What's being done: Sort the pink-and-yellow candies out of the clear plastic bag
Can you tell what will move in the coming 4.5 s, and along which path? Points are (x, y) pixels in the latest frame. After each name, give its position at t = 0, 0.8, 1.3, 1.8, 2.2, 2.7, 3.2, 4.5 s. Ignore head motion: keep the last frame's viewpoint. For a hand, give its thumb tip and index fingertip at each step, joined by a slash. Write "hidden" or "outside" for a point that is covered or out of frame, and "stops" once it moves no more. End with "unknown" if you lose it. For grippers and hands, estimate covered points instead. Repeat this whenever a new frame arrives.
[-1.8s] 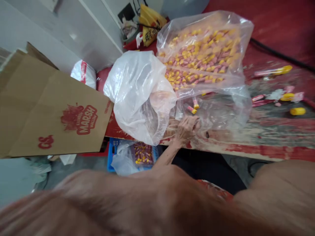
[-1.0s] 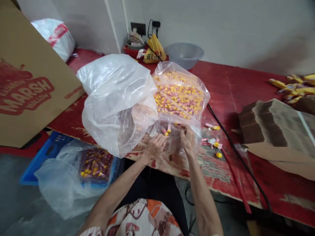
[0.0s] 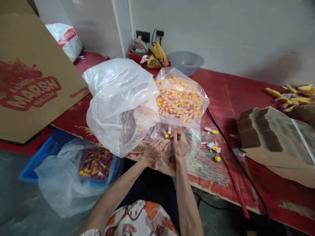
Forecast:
pink-and-yellow candy in clear tube: hidden hidden hidden hidden (161, 146) (164, 143) (165, 141) (169, 140)
left hand: (165, 144)/(171, 141) (165, 144)/(170, 141) (167, 143)/(172, 141) (169, 142)/(172, 142) (161, 137)/(163, 135) (165, 139)/(165, 135) (163, 140)/(163, 135) (161, 144)/(169, 140)
right hand: (176, 132)/(174, 135) (176, 134)/(174, 136) (175, 134)/(174, 136) (177, 135)/(176, 136) (178, 136)/(176, 138) (177, 137)/(175, 140) (167, 138)/(167, 142) (169, 138)/(170, 142)

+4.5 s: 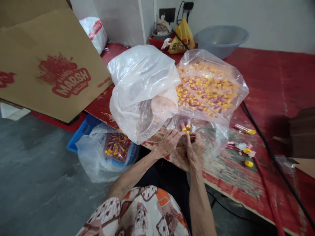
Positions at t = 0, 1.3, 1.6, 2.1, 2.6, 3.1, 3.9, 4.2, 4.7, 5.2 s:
pink-and-yellow candy in clear tube: (187, 133) (181, 133) (188, 133) (183, 133) (184, 134) (187, 135) (182, 133) (186, 133) (191, 133) (178, 135)
left hand: (177, 136)/(186, 134) (173, 136)/(179, 129) (171, 134)/(176, 128) (172, 132)/(177, 126) (172, 132)/(174, 129) (175, 136)/(182, 134) (148, 116)/(146, 111) (144, 118)/(143, 114) (168, 126)/(171, 127) (171, 130)/(173, 131)
right hand: (187, 131)/(187, 136) (182, 133)/(181, 132) (186, 132)/(186, 133) (186, 132)/(185, 135) (189, 132)/(187, 136) (193, 133)/(192, 133) (184, 136)/(180, 133) (186, 133)/(185, 132) (192, 133)/(189, 133) (181, 135)/(180, 135)

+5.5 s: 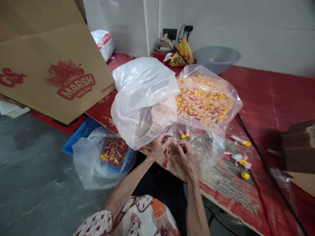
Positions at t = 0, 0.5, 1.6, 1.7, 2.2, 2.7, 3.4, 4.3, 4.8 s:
pink-and-yellow candy in clear tube: (175, 142) hidden hidden (183, 141) hidden hidden hidden hidden hidden
left hand: (172, 139)/(171, 137) (187, 142)/(188, 142) (186, 146)/(184, 145) (186, 143)/(182, 144) (191, 146)/(184, 148) (189, 147)/(186, 148) (187, 147)/(185, 148) (184, 147)/(183, 146) (184, 147)/(186, 145)
right hand: (177, 143)/(177, 145) (190, 145)/(187, 142) (194, 143)/(190, 141) (192, 143)/(188, 141) (193, 143)/(191, 141) (197, 143)/(196, 140) (196, 143)/(195, 140) (196, 143)/(192, 140) (195, 143)/(191, 141)

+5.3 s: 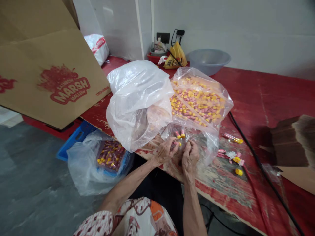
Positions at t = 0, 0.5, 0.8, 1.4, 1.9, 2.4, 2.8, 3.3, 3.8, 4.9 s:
pink candy with yellow cap: (183, 134) (183, 134) (183, 134) (183, 134) (182, 135) (183, 139) (184, 141) stops
left hand: (176, 145)/(179, 142) (176, 143)/(177, 141) (173, 141)/(174, 140) (177, 145)/(180, 146) (175, 146)/(180, 142) (175, 147)/(179, 148) (177, 145)/(181, 146) (178, 147)/(183, 146) (174, 141)/(177, 138) (181, 140)/(185, 131)
right hand: (189, 143)/(186, 141) (184, 142)/(180, 144) (181, 142)/(177, 145) (189, 143)/(187, 140) (182, 140)/(180, 136) (184, 142)/(185, 140) (186, 141)/(185, 142) (190, 143)/(187, 145) (176, 146)/(172, 145) (191, 147)/(190, 145)

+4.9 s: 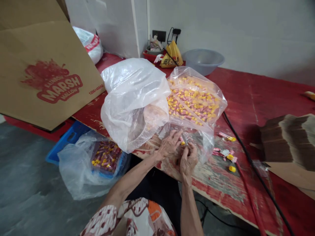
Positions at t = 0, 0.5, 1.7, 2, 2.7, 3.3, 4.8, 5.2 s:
left hand: (178, 139)/(181, 131) (173, 142)/(174, 140) (170, 145)/(173, 144) (169, 145)/(172, 145) (170, 147)/(172, 147) (168, 145)/(171, 146) (167, 150)/(172, 144) (168, 148)/(169, 144)
right hand: (187, 146)/(186, 144) (178, 145)/(174, 149) (178, 146)/(176, 142) stops

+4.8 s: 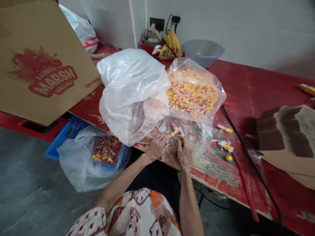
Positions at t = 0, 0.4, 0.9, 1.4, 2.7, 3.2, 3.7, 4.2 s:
pink-and-yellow candy in clear tube: (176, 132) (176, 132) (176, 132) (176, 132) (176, 132) (167, 130) (141, 139) (114, 148)
left hand: (168, 143)/(172, 137) (168, 140)/(170, 137) (169, 141)/(173, 137) (168, 139)/(170, 134) (151, 135)/(153, 133) (170, 133)/(170, 128) (170, 137)/(172, 136) (118, 146)/(116, 144)
right hand: (179, 138)/(176, 137) (179, 139)/(176, 136) (179, 139)/(176, 136) (180, 139)/(176, 136) (181, 139)/(178, 136) (185, 139)/(181, 135) (184, 139)/(181, 136) (185, 139)/(184, 135)

